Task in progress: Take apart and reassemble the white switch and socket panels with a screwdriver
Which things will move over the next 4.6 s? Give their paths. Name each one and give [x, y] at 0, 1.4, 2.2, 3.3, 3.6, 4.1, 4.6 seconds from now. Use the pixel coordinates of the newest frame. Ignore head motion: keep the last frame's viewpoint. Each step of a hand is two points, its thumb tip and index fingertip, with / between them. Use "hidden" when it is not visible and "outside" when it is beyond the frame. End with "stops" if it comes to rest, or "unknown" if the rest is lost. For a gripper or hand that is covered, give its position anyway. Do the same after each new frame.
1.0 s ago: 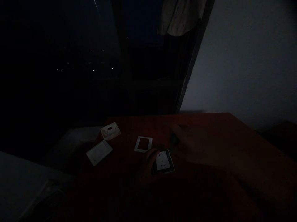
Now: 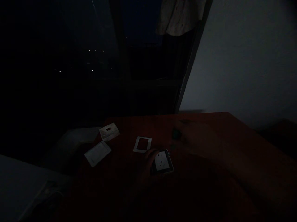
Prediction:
right hand: [174, 139]/[172, 127] [180, 136]/[177, 133] [175, 141]/[172, 136] [174, 138]/[174, 133] [175, 139]/[174, 132] [176, 135]/[178, 132] [176, 141]/[174, 133]

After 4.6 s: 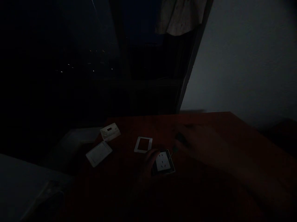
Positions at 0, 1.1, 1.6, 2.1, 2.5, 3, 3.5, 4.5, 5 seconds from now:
green-handled screwdriver: [176, 146] [177, 146] [177, 146] [176, 145] [177, 145] [176, 145] [185, 144] [194, 153] [193, 152]
white five-hole socket module: [163, 162] [163, 162] [163, 161] [163, 161] [163, 162] [164, 161] [171, 163] stops
left hand: [166, 175]/[161, 151] [165, 175]/[161, 151] [165, 175]/[161, 151] [166, 175]/[162, 151] [165, 175]/[161, 151] [167, 171]/[168, 152] [164, 158]/[170, 161] [177, 158]/[176, 152] [181, 157]/[180, 151]
right hand: [178, 141]/[175, 133] [177, 141]/[177, 137] [179, 145]/[173, 134] [182, 148]/[172, 136] [182, 147]/[172, 137] [184, 153]/[171, 142] [192, 142]/[183, 135] [200, 151]/[193, 146] [201, 151]/[192, 145]

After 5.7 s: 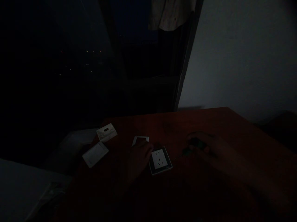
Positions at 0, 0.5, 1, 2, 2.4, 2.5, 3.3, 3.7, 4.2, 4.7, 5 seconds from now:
green-handled screwdriver: [188, 150] [181, 146] [164, 148] [151, 151] [148, 150] [149, 149] [152, 148] [152, 148] [151, 147] [153, 147] [154, 147]
white five-hole socket module: [160, 159] [160, 159] [151, 161] [150, 164] [149, 165] [150, 165] [152, 162] stops
left hand: [150, 149]/[153, 150] [126, 162]/[129, 160] [158, 176]/[150, 150] stops
right hand: [196, 147]/[187, 141] [187, 141]/[183, 136] [167, 144]/[163, 136] [146, 138]/[154, 141] [147, 151]/[137, 136] [148, 145]/[147, 134] [154, 149]/[149, 139] [151, 145]/[148, 134] [148, 148]/[148, 140] [152, 139]/[153, 135] [152, 140]/[152, 134]

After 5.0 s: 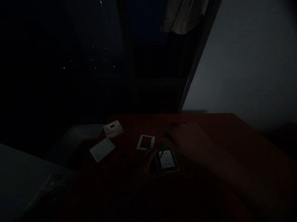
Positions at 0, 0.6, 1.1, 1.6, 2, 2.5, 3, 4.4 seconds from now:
left hand: [164, 174]/[158, 149] [164, 174]/[158, 148] [165, 174]/[160, 148] [165, 174]/[160, 148] [164, 174]/[159, 148] [164, 173]/[158, 149] [159, 166]/[160, 153] [158, 160]/[159, 160]
right hand: [165, 139]/[163, 133] [164, 146]/[154, 131] [165, 140]/[162, 130] [168, 143]/[162, 133] [169, 144]/[161, 133] [170, 147]/[156, 129] [170, 149]/[156, 134] [171, 143]/[162, 135]

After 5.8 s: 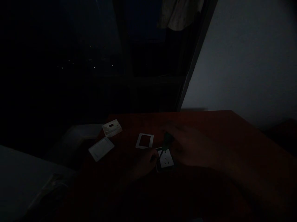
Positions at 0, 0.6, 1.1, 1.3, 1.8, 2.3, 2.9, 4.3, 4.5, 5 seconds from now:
green-handled screwdriver: [166, 145] [171, 144] [184, 147] [185, 147] [185, 147] [187, 149] [183, 158] [177, 157] stops
white five-hole socket module: [166, 158] [166, 158] [166, 158] [166, 158] [166, 158] [166, 158] [166, 158] [167, 161] [167, 161] [146, 161]
white plastic mounting box: [167, 170] [167, 170] [167, 170] [167, 170] [167, 170] [167, 170] [167, 170] [167, 170] [167, 170] [164, 160]
left hand: [155, 158]/[159, 159] [159, 160]/[159, 161] [159, 158]/[160, 159] [159, 157]/[161, 159] [158, 160]/[161, 159] [137, 153]/[141, 153] [123, 161]/[127, 160] [166, 179]/[167, 152] [166, 178]/[168, 152] [144, 171]/[146, 150]
right hand: [170, 146]/[161, 136] [174, 141]/[168, 137] [189, 142]/[184, 137] [190, 142]/[185, 137] [191, 144]/[186, 139] [195, 145]/[192, 140] [193, 159]/[188, 155] [178, 162]/[174, 157] [178, 163]/[175, 157] [175, 163]/[174, 156]

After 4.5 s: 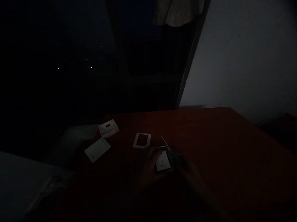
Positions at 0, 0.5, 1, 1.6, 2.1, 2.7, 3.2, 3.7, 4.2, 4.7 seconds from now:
green-handled screwdriver: [174, 156] [173, 155] [179, 150] [171, 151] [172, 155] [171, 155] [171, 156] [163, 156] [168, 158] [167, 158]
white five-hole socket module: [163, 161] [142, 162] [146, 167] [147, 169] [147, 169] [147, 169] [147, 169] [151, 168] stops
white square socket cover frame: [142, 140] [142, 140] [142, 140] [142, 140] [142, 140] [142, 142] [144, 156] [151, 167] [155, 169] [155, 169]
white plastic mounting box: [164, 169] [161, 159] [166, 152] [128, 134] [125, 135] [122, 137] stops
left hand: [163, 177]/[165, 151] [142, 171]/[143, 149] [154, 176]/[151, 148] [132, 141]/[130, 126] [132, 143]/[135, 134] [142, 149]/[144, 148] [148, 169]/[151, 163] [150, 181]/[154, 170] [150, 183]/[153, 159] [151, 183]/[154, 161]
right hand: [175, 162]/[172, 156] [173, 162]/[172, 155] [177, 158]/[177, 148] [171, 158]/[170, 152] [173, 163]/[171, 155] [172, 162]/[170, 155] [170, 161]/[169, 157] [160, 162]/[160, 165] [164, 161]/[164, 167] [164, 163]/[164, 166]

